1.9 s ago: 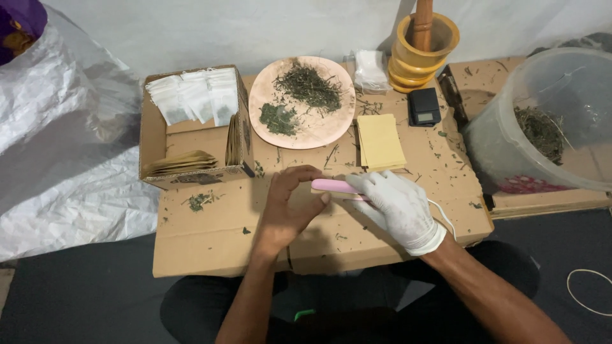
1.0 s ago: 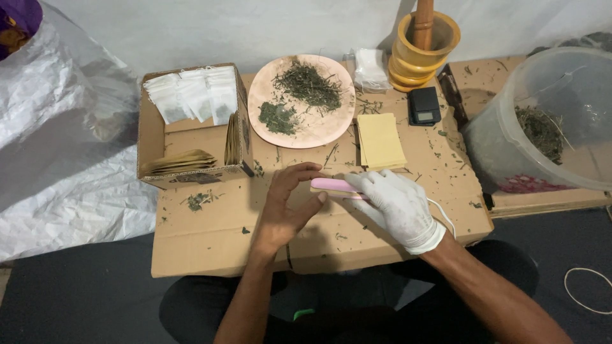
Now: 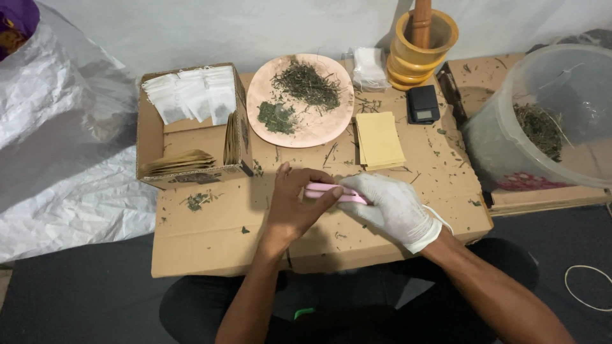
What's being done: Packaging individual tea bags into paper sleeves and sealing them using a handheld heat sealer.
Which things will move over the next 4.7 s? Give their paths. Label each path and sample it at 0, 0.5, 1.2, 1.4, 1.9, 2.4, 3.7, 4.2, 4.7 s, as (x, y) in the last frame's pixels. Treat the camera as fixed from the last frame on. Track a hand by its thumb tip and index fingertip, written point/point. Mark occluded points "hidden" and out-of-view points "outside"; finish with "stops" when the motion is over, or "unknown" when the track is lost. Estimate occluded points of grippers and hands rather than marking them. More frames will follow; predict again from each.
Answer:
pink handheld heat sealer: (348, 196) (351, 201) (352, 205) (352, 205) (352, 204) (352, 200) (360, 190) stops
tan paper sleeve: (327, 206) (326, 216) (325, 222) (325, 222) (325, 220) (331, 220) (329, 209) stops
left hand: (344, 195)/(331, 184) (333, 191)/(326, 191) (321, 194)/(326, 196) (320, 194)/(324, 196) (320, 196)/(328, 194) (345, 204)/(334, 193) (325, 217)/(329, 215) (333, 215)/(323, 227) (330, 214)/(326, 225)
right hand: (341, 207)/(339, 185) (344, 216)/(341, 193) (343, 220)/(341, 199) (343, 219)/(340, 199) (344, 219)/(341, 198) (344, 216)/(342, 195) (352, 203)/(349, 185) stops

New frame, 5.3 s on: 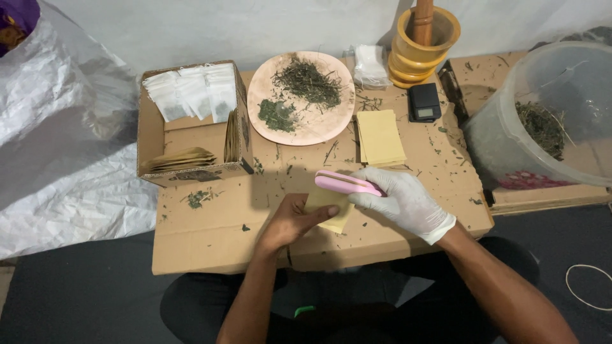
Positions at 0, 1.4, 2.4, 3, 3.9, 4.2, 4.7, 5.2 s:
pink handheld heat sealer: (361, 186) (360, 186) (361, 187) (362, 187) (367, 190) (405, 175) (442, 171) (431, 173)
tan paper sleeve: (329, 207) (330, 208) (331, 209) (332, 209) (328, 202) (306, 195) (212, 161) (199, 117)
left hand: (330, 213)/(326, 222) (329, 215)/(330, 218) (322, 209)/(325, 218) (313, 198)/(323, 218) (313, 194)/(325, 207) (294, 189)/(303, 185) (202, 163)/(212, 169) (192, 125)/(185, 103)
right hand: (352, 201)/(351, 186) (352, 201)/(350, 185) (353, 201)/(350, 185) (352, 200)/(350, 183) (358, 207)/(356, 178) (387, 191)/(395, 158) (427, 177)/(451, 181) (419, 178)/(442, 179)

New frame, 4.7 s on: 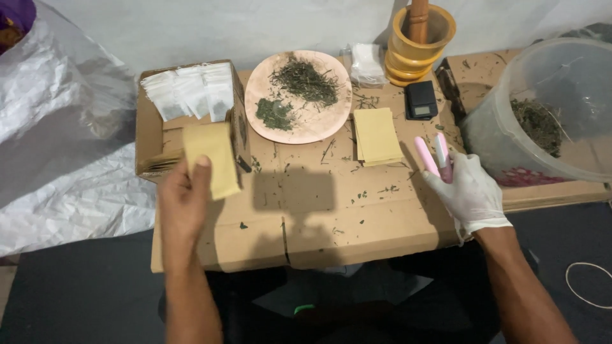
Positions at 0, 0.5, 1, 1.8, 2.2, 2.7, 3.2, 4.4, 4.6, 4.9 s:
pink handheld heat sealer: (443, 171) (432, 173) stops
tan paper sleeve: (212, 161) (201, 118) (217, 128) (223, 132) (225, 133) (225, 133) (222, 142) hidden hidden hidden
left hand: (203, 163)/(212, 169) (194, 125)/(187, 104) (213, 134)/(203, 106) (219, 138)/(209, 119) (214, 151)/(214, 117) (218, 138)/(213, 118) (286, 163)/(289, 170) (297, 184)/(298, 181) (295, 186)/(296, 184) (292, 189)/(292, 188)
right hand: (427, 177)/(452, 181) (420, 178)/(443, 180) (418, 180)/(441, 175) (419, 179)/(441, 171) (418, 179)/(440, 172) (418, 179)/(441, 173) (406, 171)/(409, 148) (325, 195)/(321, 186) stops

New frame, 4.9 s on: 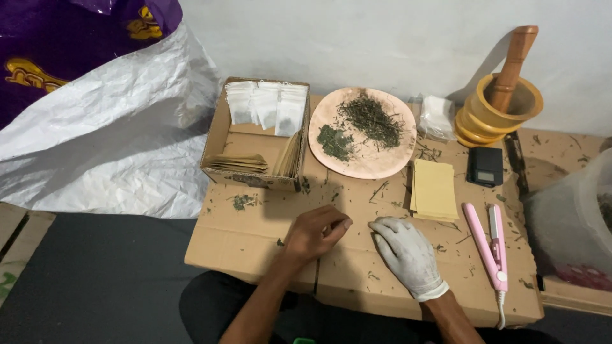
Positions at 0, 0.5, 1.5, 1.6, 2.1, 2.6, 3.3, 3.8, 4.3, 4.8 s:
white tea bag: (290, 118) (290, 118) (290, 117) (289, 114) (299, 115) (373, 205) (367, 223) (388, 220) (393, 226) (394, 247)
left hand: (346, 224)/(346, 222) (272, 115)/(266, 118) (275, 117)/(270, 118) (272, 114)/(267, 115) (294, 120)/(289, 117) (366, 224)/(358, 213) (362, 223)/(354, 220) (390, 226)/(384, 224) (380, 243)/(365, 234) (393, 252)/(390, 208)
right hand: (377, 238)/(373, 223) (376, 236)/(372, 222) (378, 236)/(374, 222) (378, 237)/(374, 223) (383, 234)/(379, 222) (370, 201)/(370, 188) (408, 205)/(401, 202) (398, 211)/(390, 196) (410, 229)/(403, 178) (407, 238)/(398, 187)

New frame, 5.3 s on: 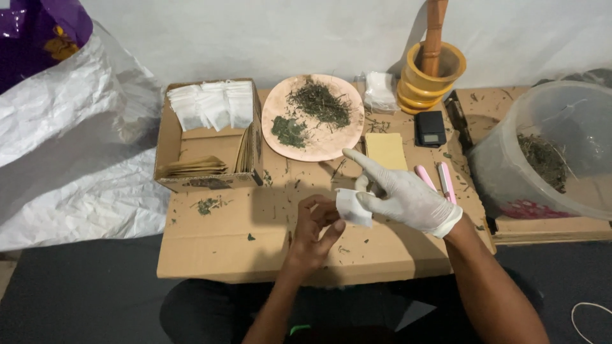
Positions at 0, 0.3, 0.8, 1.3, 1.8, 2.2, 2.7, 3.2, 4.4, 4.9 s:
pink handheld heat sealer: (442, 192) (442, 192) (442, 192) (444, 206) (448, 197) (462, 192) (413, 209) (395, 203) (385, 203) (359, 196)
white tea bag: (354, 207) (350, 218) (346, 217) (332, 203) (330, 193) (337, 190) (361, 199) (370, 204) (361, 211) (341, 203)
left hand: (341, 222)/(326, 199) (349, 224)/(344, 192) (349, 222)/(339, 183) (334, 216)/(322, 176) (334, 209)/(321, 164) (335, 208)/(326, 163) (360, 212)/(358, 173) (367, 216)/(365, 177) (357, 218)/(358, 178) (347, 199)/(339, 159)
right hand: (362, 200)/(350, 154) (359, 205)/(346, 158) (343, 210)/(335, 155) (428, 176)/(433, 175) (432, 201)/(455, 191) (462, 203)/(458, 181) (410, 231)/(406, 191) (391, 221)/(384, 187) (379, 216)/(375, 197) (360, 207)/(355, 190)

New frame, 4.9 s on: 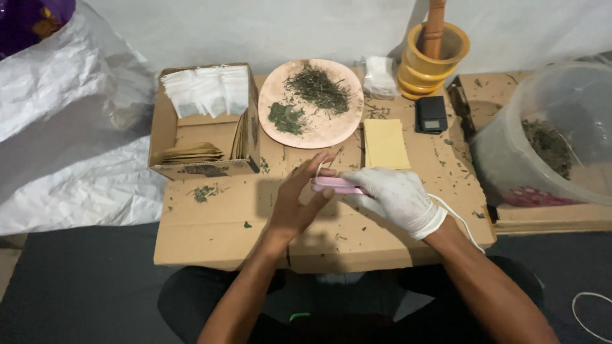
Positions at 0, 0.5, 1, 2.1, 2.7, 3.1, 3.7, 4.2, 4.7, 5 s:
pink handheld heat sealer: (350, 187) (340, 185) (334, 183) (335, 186) (334, 189) (328, 187) (333, 174) stops
white tea bag: (330, 194) (319, 189) (314, 188) hidden hidden hidden (306, 182) stops
left hand: (337, 190)/(328, 149) (332, 187)/(318, 145) (323, 190)/(312, 148) (314, 199)/(311, 167) (316, 198)/(314, 178) (311, 195)/(309, 175) (308, 189)/(309, 178) (313, 181)/(311, 177) (308, 179)/(311, 176) (307, 180)/(306, 176)
right hand: (352, 199)/(347, 181) (337, 193)/(333, 178) (333, 195)/(328, 172) (333, 198)/(331, 181) (337, 202)/(333, 177) (331, 203)/(330, 180) (328, 187)/(327, 180) stops

